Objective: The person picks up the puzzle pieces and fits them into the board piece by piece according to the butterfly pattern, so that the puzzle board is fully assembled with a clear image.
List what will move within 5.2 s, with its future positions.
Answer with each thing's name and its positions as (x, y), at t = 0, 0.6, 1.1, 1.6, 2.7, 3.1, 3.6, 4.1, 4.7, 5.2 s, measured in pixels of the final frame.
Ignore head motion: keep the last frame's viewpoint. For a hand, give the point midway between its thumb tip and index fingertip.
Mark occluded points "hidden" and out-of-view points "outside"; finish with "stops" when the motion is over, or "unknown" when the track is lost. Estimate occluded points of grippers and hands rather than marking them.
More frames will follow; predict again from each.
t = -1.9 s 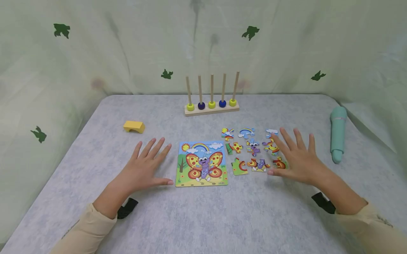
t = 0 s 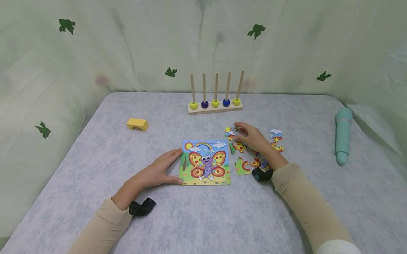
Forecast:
sun puzzle piece: (230, 132) (230, 132) (206, 130) (192, 149) (190, 147) stops
right hand: (227, 129) (225, 131) (202, 132) (190, 149) (186, 149) (192, 143) (232, 124) (246, 128) stops

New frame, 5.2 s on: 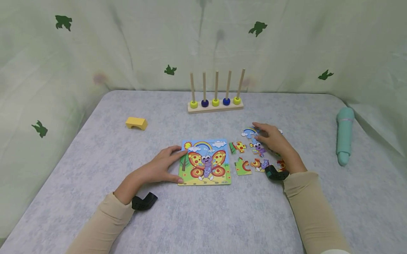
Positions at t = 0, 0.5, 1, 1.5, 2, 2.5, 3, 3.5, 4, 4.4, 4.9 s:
rainbow puzzle piece: (251, 132) (255, 131) (240, 124) (209, 144) (202, 147) stops
right hand: (247, 130) (250, 132) (236, 125) (207, 144) (200, 148) (198, 148) (199, 148) (234, 128) (273, 123) (275, 132) (273, 135)

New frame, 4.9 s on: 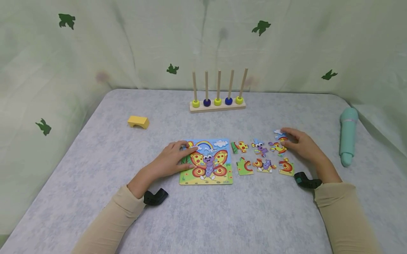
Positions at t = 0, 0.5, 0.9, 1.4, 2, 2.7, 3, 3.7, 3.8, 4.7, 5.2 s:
cloud puzzle piece: (280, 134) (286, 128) (263, 127) (226, 144) (220, 145) stops
tree and wing puzzle piece: (240, 147) (240, 147) (240, 147) (240, 147) (240, 147) (240, 147) (240, 147) (240, 147) (240, 147) (241, 147) (232, 142)
right hand: (275, 136) (276, 129) (255, 129) (220, 147) (212, 150) (208, 152) (210, 151) (232, 140) (233, 141) (235, 147) (227, 143)

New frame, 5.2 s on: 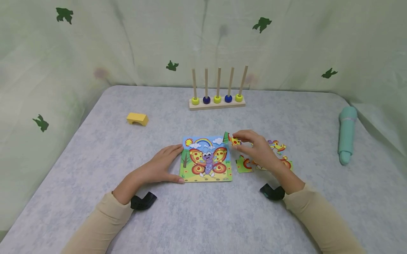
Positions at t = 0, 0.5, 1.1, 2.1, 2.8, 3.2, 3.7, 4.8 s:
tree and wing puzzle piece: (232, 140) (199, 152) (192, 157) stops
butterfly face puzzle piece: (259, 144) (259, 144) (259, 144) (259, 144) (259, 144) (259, 144) (262, 144) (216, 152)
right hand: (227, 141) (196, 152) (187, 158) (200, 149) (251, 137) (253, 143) (253, 144) (206, 149)

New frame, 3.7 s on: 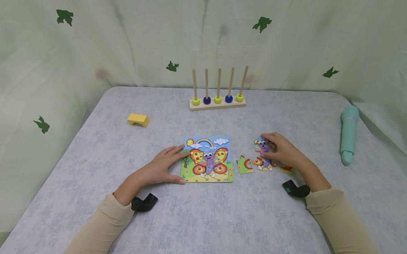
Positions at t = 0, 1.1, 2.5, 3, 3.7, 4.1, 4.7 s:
butterfly face puzzle piece: (263, 145) (217, 152) (209, 158) stops
right hand: (254, 144) (207, 150) (201, 155) (238, 141) (273, 142) (274, 145) (273, 146)

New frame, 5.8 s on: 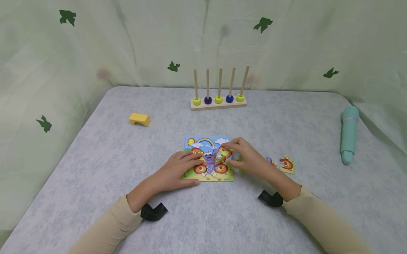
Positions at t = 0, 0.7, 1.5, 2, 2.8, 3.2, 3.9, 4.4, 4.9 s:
green corner puzzle piece: (246, 165) (246, 165) (246, 165) (246, 165) (246, 165) (246, 164) (220, 161) (203, 167) (198, 169)
left hand: (197, 172) (205, 167) (184, 165) (183, 165) (183, 165) (181, 164) (185, 163) (186, 164) (187, 170)
right hand: (219, 154) (214, 158) (217, 156) (236, 151) (241, 164) (240, 164) (216, 161) (198, 165) (193, 167)

